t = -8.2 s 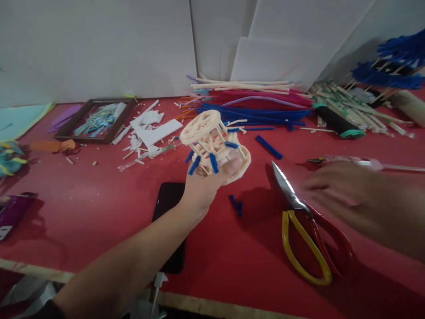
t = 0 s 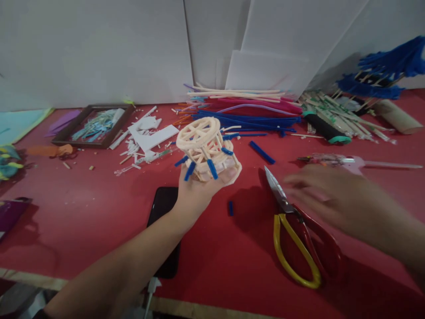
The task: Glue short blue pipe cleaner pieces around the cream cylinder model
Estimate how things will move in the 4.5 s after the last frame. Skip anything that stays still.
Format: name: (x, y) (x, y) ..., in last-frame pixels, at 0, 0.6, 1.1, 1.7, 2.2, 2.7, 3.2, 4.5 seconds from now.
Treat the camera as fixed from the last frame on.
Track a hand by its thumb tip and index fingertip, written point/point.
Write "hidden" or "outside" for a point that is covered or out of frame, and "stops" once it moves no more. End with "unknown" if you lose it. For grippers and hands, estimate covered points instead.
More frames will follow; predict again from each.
cream pipe cleaner cylinder model: (207, 151) (209, 151) (220, 157) (223, 157) (218, 155) (221, 156) (221, 157) (223, 160)
short blue pipe cleaner piece: (227, 152) (233, 156) (245, 169) hidden hidden hidden hidden hidden
short blue pipe cleaner piece: (230, 208) (248, 208) (251, 166) (248, 169) (247, 166) (244, 166) (243, 167) (247, 177)
left hand: (238, 166)/(225, 155) (247, 169)/(229, 152) (261, 183)/(219, 134) (261, 185)/(223, 136) (254, 180)/(226, 144) (257, 182)/(221, 136) (258, 183)/(222, 136) (281, 194)/(241, 137)
right hand: (289, 188)/(282, 187) (255, 192)/(246, 207) (261, 175)/(259, 178) (260, 176)/(255, 176) (258, 173)/(250, 163) (264, 174)/(252, 180) (263, 176)/(254, 182) (240, 182)/(255, 199)

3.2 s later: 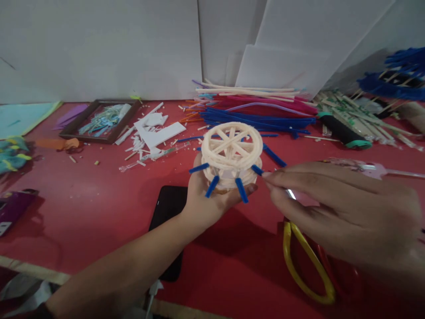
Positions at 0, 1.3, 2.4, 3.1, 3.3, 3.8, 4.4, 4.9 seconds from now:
cream pipe cleaner cylinder model: (231, 157) (234, 161) (247, 170) (253, 174) (244, 178) (233, 176) (240, 169) (237, 160)
short blue pipe cleaner piece: (258, 170) (264, 182) (274, 168) hidden hidden hidden hidden hidden
small bunch of blue pipe cleaner lengths: (274, 155) (274, 155) (274, 155) (274, 155) (274, 155) (274, 155) (268, 150) (277, 135)
left hand: (271, 188)/(233, 135) (301, 202)/(255, 137) (261, 197)/(247, 172) (214, 154)/(232, 165) (220, 153)/(235, 165) (215, 140)/(206, 135) (243, 170)/(247, 153) (253, 160)/(244, 146)
right hand: (278, 180)/(267, 186) (255, 186)/(269, 205) (268, 182)/(262, 192) (270, 189)/(262, 188) (269, 187)/(259, 187) (252, 189)/(243, 190) (255, 155)/(259, 145) (258, 144)/(261, 141)

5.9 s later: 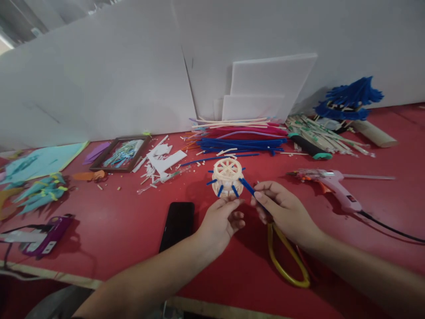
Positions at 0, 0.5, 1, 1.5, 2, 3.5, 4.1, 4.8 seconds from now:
scissors with yellow and red handles: (286, 241) (286, 241) (295, 230) (314, 230) stops
small bunch of blue pipe cleaner lengths: (255, 195) (258, 209) (252, 214) (251, 224) (246, 207) (245, 199) (246, 199) (233, 191)
left hand: (243, 198)/(238, 198) (273, 214)/(267, 214) (268, 203)/(263, 212) (269, 215)/(260, 216) (262, 205)/(260, 211) (262, 202)/(257, 223) (260, 202)/(261, 219) (241, 195)/(246, 203)
right hand: (254, 191)/(254, 191) (263, 217)/(266, 214) (279, 236)/(279, 247) (249, 201)/(245, 194) (251, 202)/(248, 196) (251, 197)/(252, 194) (240, 173)/(226, 177) (252, 174)/(240, 161)

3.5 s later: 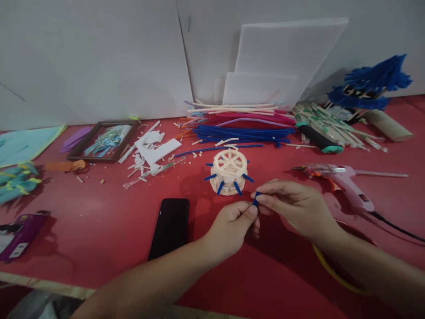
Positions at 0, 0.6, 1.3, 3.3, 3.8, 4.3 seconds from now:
scissors with yellow and red handles: (329, 241) (329, 241) (329, 241) hidden hidden (313, 209)
small bunch of blue pipe cleaner lengths: (256, 206) (255, 203) (238, 190) stops
left hand: (270, 204)/(261, 226) (265, 203)/(264, 220) (241, 192)/(247, 202) (237, 196)/(245, 201) stops
right hand: (256, 197)/(255, 192) (244, 168)/(226, 172) (258, 171)/(244, 154) unknown

